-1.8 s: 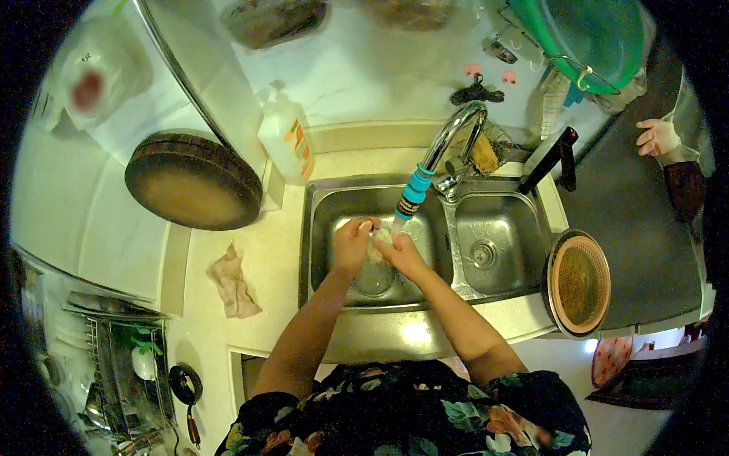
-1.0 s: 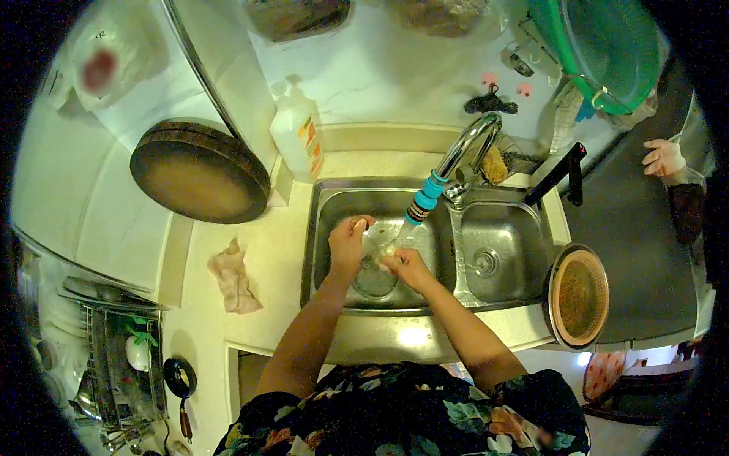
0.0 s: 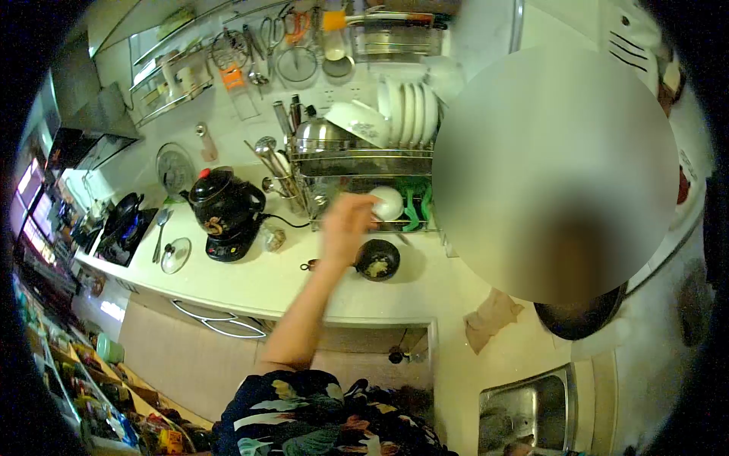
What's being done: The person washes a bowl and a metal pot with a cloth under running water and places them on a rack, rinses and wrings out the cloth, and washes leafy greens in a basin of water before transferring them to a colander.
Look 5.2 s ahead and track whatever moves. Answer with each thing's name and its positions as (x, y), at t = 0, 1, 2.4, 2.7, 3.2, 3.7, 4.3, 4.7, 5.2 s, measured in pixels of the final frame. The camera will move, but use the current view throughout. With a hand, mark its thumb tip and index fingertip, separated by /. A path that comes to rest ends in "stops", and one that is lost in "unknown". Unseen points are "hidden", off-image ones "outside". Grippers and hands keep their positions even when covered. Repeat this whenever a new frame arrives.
small steel pot: (498, 430) (498, 430) (509, 430) (515, 435) (514, 440) (512, 428) (499, 446) (526, 433) (533, 433)
white checked dishcloth: (507, 450) (490, 455) (519, 448) (538, 438) (512, 438) (513, 421) (539, 438) (527, 455) (553, 438)
left hand: (366, 209)/(375, 203) (295, 201)/(286, 188) (531, 418)/(528, 409) (540, 423)/(539, 415) (542, 426)/(543, 422) (538, 420)/(537, 420) (531, 434)/(535, 433) (542, 421)/(553, 420) (550, 425)/(563, 419)
right hand: (534, 420)/(529, 421) (492, 452)/outside (520, 446)/(518, 450) (530, 444)/(536, 445) (506, 444)/(509, 443) (494, 429)/(495, 427) (534, 444)/(542, 442) (525, 450)/(528, 455) (548, 445)/(556, 440)

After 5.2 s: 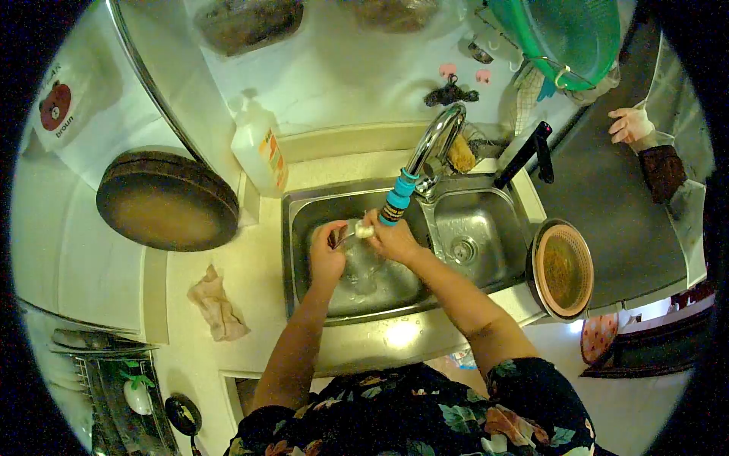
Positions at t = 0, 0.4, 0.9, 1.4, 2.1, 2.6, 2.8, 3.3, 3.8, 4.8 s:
small steel pot: (357, 250) (351, 241) (353, 240) (343, 240) (370, 277) (359, 241) (356, 244) (378, 276) (359, 261) (356, 257)
white checked dishcloth: (364, 230) (379, 254) (379, 248) (392, 269) (377, 241) (377, 289) (382, 273) (374, 236) (389, 273) (378, 250)
left hand: (344, 239)/(339, 223) (335, 245)/(324, 235) (338, 239)/(329, 226) (341, 251)/(342, 246) (362, 259)/(365, 254) (342, 238)/(328, 231) (354, 248)/(343, 244) (364, 268)/(369, 264) (369, 263)/(378, 262) (346, 262)/(364, 266)
right hand: (372, 236)/(369, 226) (370, 257)/(382, 245) (368, 250)/(383, 243) (394, 280)/(394, 265) (375, 239)/(370, 246) (379, 274)/(371, 279) (382, 279)/(380, 276) (365, 246)/(365, 244) (391, 256)/(380, 266) (379, 238)/(366, 246)

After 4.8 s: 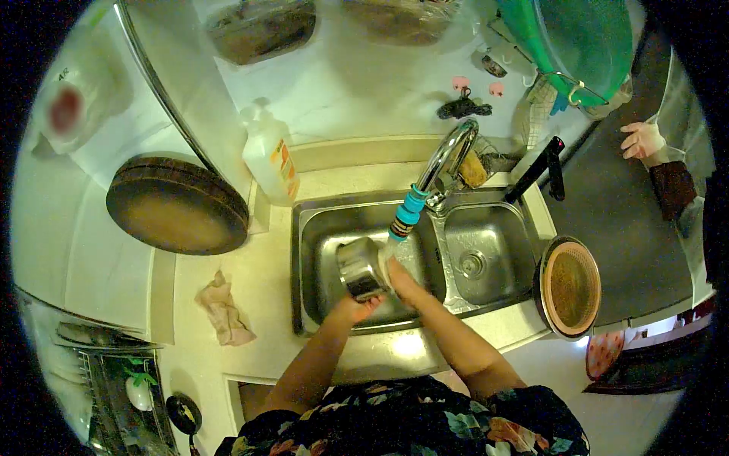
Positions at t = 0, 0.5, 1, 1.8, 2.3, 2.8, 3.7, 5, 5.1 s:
small steel pot: (363, 269) (359, 262) (358, 279) (336, 308) (213, 365) (144, 432) (131, 449) hidden hidden
white checked dishcloth: (386, 263) (389, 268) (389, 263) hidden hidden hidden hidden (414, 258) (407, 266)
left hand: (353, 274)/(372, 278) (351, 267)/(371, 268) (365, 293)/(385, 293) (343, 314)/(353, 317) (234, 365)/(222, 344) (167, 421)/(163, 409) (129, 421)/(137, 449) (344, 337)/(346, 322) (370, 330)/(366, 310)
right hand: (388, 252)/(374, 259) (381, 270)/(381, 262) (373, 251)/(367, 258) (376, 241)/(375, 243) (374, 229)/(367, 232) (388, 235)/(388, 239) (379, 248)/(367, 253) (410, 262)/(410, 250) (404, 269)/(404, 255)

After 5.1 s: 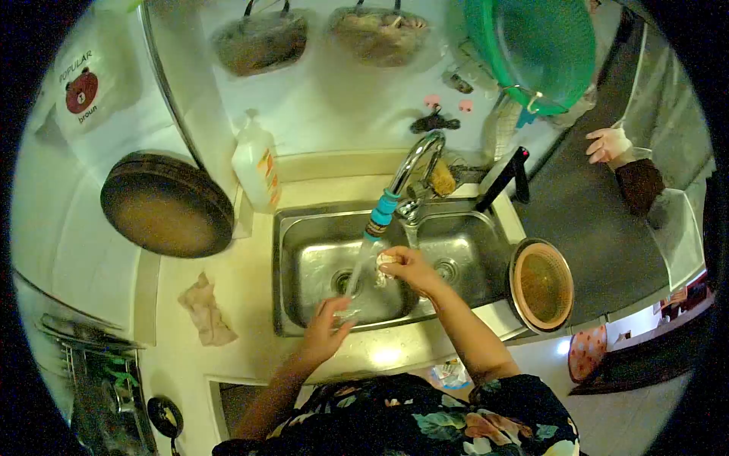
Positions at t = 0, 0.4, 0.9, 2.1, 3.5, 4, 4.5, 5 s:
white checked dishcloth: (385, 267) (356, 295) (312, 330) (361, 304) (332, 302) (375, 322) (367, 309) (391, 279)
left hand: (351, 324)/(347, 305) (330, 304)/(325, 301) (287, 313)/(287, 315) (292, 307)/(289, 298) (281, 317)/(278, 312) (362, 314)/(360, 299) (292, 293)/(300, 282) (336, 281)/(339, 275)
right hand: (382, 270)/(382, 258) (370, 291)/(368, 284) (401, 223)/(405, 215) (378, 295)/(380, 295) (387, 275)/(386, 275) (353, 306)/(355, 303) (412, 269)/(408, 274) (459, 260)/(460, 258)

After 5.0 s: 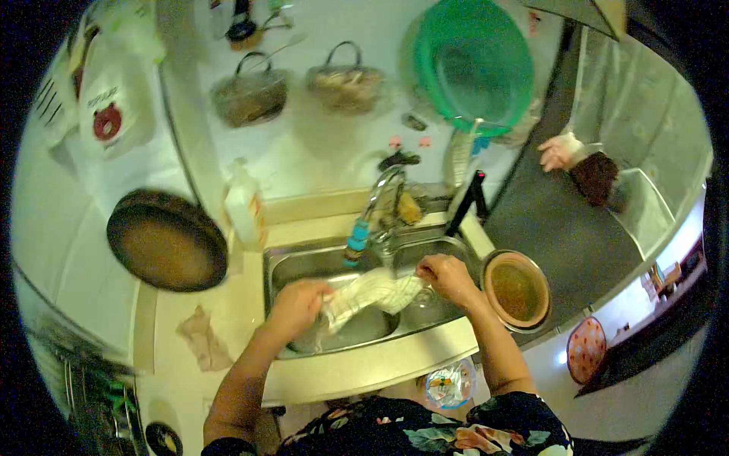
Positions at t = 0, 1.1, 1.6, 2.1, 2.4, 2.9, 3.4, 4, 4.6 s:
white checked dishcloth: (370, 294) (463, 175) stops
wide steel basin: (515, 291) (514, 280) (512, 293) (514, 295) (513, 291) (479, 295) (381, 301) (333, 304) (330, 308)
orange plastic colander: (517, 291) (516, 279) (514, 292) (515, 294) (515, 291) (482, 294) (386, 302) (339, 304) (334, 312)
left hand: (321, 296)/(324, 291) (428, 264)/(430, 261) (363, 352)/(366, 351) (459, 311)/(457, 300) (489, 294)/(483, 283) (450, 299)/(441, 286) (342, 316)/(327, 304) (308, 324)/(288, 320) (307, 327)/(287, 313)
right hand: (427, 271)/(429, 269) (541, 252)/(542, 251) (542, 303)/(543, 311) (536, 285)/(541, 284) (537, 288)/(543, 287) (510, 288)/(514, 287) (419, 283)/(430, 274) (356, 277)/(363, 271) (362, 297)/(362, 285)

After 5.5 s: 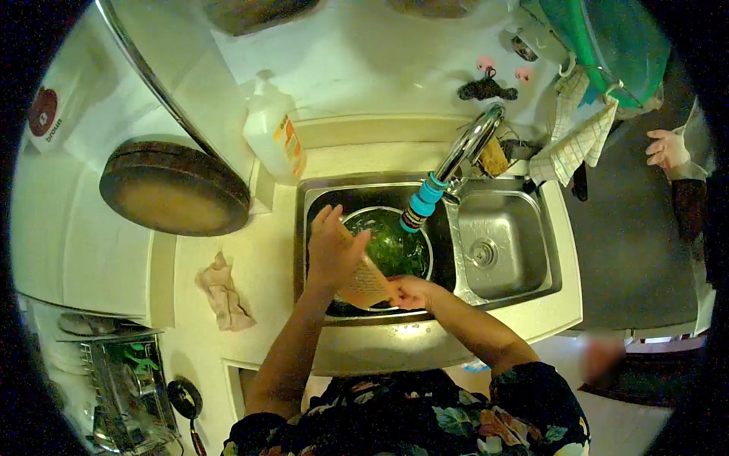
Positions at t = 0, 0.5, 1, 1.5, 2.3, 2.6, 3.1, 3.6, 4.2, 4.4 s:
orange plastic colander: (357, 267) (298, 271) (271, 278) (273, 276) (311, 261) (349, 254) (329, 256) (280, 277) (278, 283) (275, 283)
bunch of leafy greens: (394, 249) (394, 249) (352, 248) (351, 248) (339, 265) (249, 313) (273, 284) (282, 286) (268, 289) (263, 290)
bunch of leafy greens: hidden hidden hidden hidden hidden (375, 289) (375, 289) (375, 289) (336, 264) (331, 270)
left hand: (366, 237)/(334, 209) (267, 285)/(252, 268) (240, 307)/(230, 298) (237, 302)/(227, 291) (310, 259)/(288, 239) (324, 260)/(310, 246) (282, 273)/(278, 264) (241, 305)/(236, 297) stops
right hand: (384, 285)/(377, 286) (384, 259)/(397, 227) (385, 261)/(385, 249) (387, 270)/(376, 246) (394, 246)/(399, 227) (340, 293)/(344, 254) (401, 260)/(401, 251) (370, 278)/(394, 232) (365, 277)/(366, 252) (363, 275)/(368, 261)

